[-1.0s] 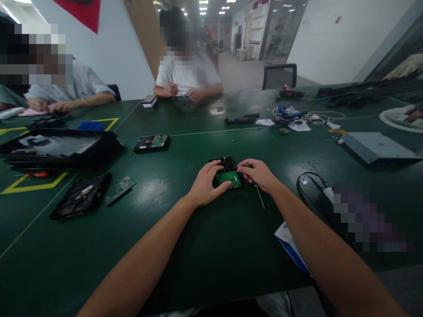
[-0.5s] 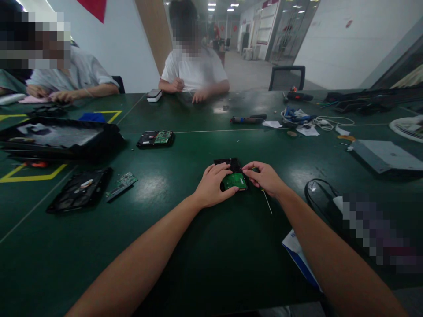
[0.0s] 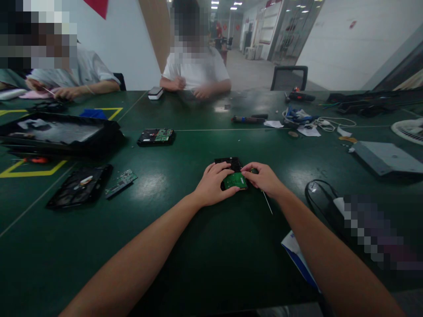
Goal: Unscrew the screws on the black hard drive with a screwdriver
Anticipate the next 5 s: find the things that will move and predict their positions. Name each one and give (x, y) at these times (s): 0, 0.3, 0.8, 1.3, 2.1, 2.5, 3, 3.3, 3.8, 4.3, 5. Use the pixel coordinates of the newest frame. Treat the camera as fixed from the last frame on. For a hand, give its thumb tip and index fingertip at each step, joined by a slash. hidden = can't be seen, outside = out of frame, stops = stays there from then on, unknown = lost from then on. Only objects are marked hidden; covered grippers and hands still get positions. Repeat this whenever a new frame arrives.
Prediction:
screwdriver with yellow and dark green handle: (263, 192) (263, 191) (262, 191) (262, 192) (265, 158) (257, 156) (263, 162) (265, 161) (264, 153) (257, 159) (261, 156)
right hand: (241, 172)/(241, 171) (241, 173)/(241, 171) (241, 172)/(241, 172) (243, 170)/(243, 169) (264, 146)/(270, 133) (251, 150)/(258, 137) (260, 159)/(273, 142) (261, 158)/(277, 140) (261, 150)/(278, 134) (254, 158)/(264, 139) (256, 158)/(276, 138)

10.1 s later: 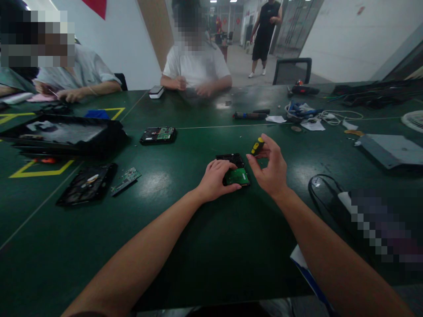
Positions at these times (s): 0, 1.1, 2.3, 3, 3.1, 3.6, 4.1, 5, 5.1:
right hand: (251, 157)/(263, 134) (251, 157)/(264, 134) (252, 156)/(265, 133) (255, 155)/(266, 133) (253, 155)/(264, 134) (257, 155)/(263, 134) (257, 155)/(266, 134) (259, 155)/(263, 136) (262, 154)/(264, 135)

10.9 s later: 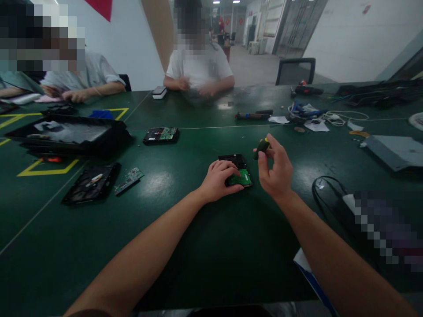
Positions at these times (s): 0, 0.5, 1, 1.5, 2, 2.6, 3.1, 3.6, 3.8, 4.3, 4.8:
right hand: (261, 156)/(267, 135) (256, 157)/(266, 136) (256, 158)/(266, 136) (261, 156)/(269, 133) (266, 152)/(267, 138) (268, 149)/(261, 139) (264, 146)/(258, 142) (263, 146)/(258, 147) (272, 142)/(259, 144) stops

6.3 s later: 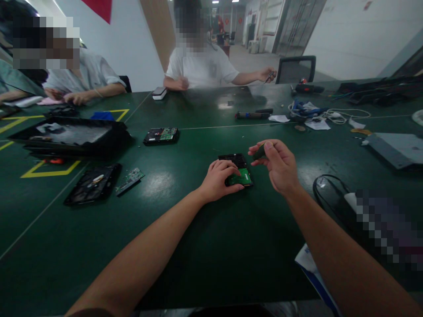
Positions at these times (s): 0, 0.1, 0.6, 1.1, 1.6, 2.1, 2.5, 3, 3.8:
right hand: (267, 143)/(259, 145) (273, 140)/(258, 144) (271, 140)/(259, 144) (274, 141)/(261, 144) (272, 140)/(263, 144) (267, 143)/(260, 146) (261, 146)/(257, 146) (260, 147)/(261, 141) (257, 155)/(265, 134)

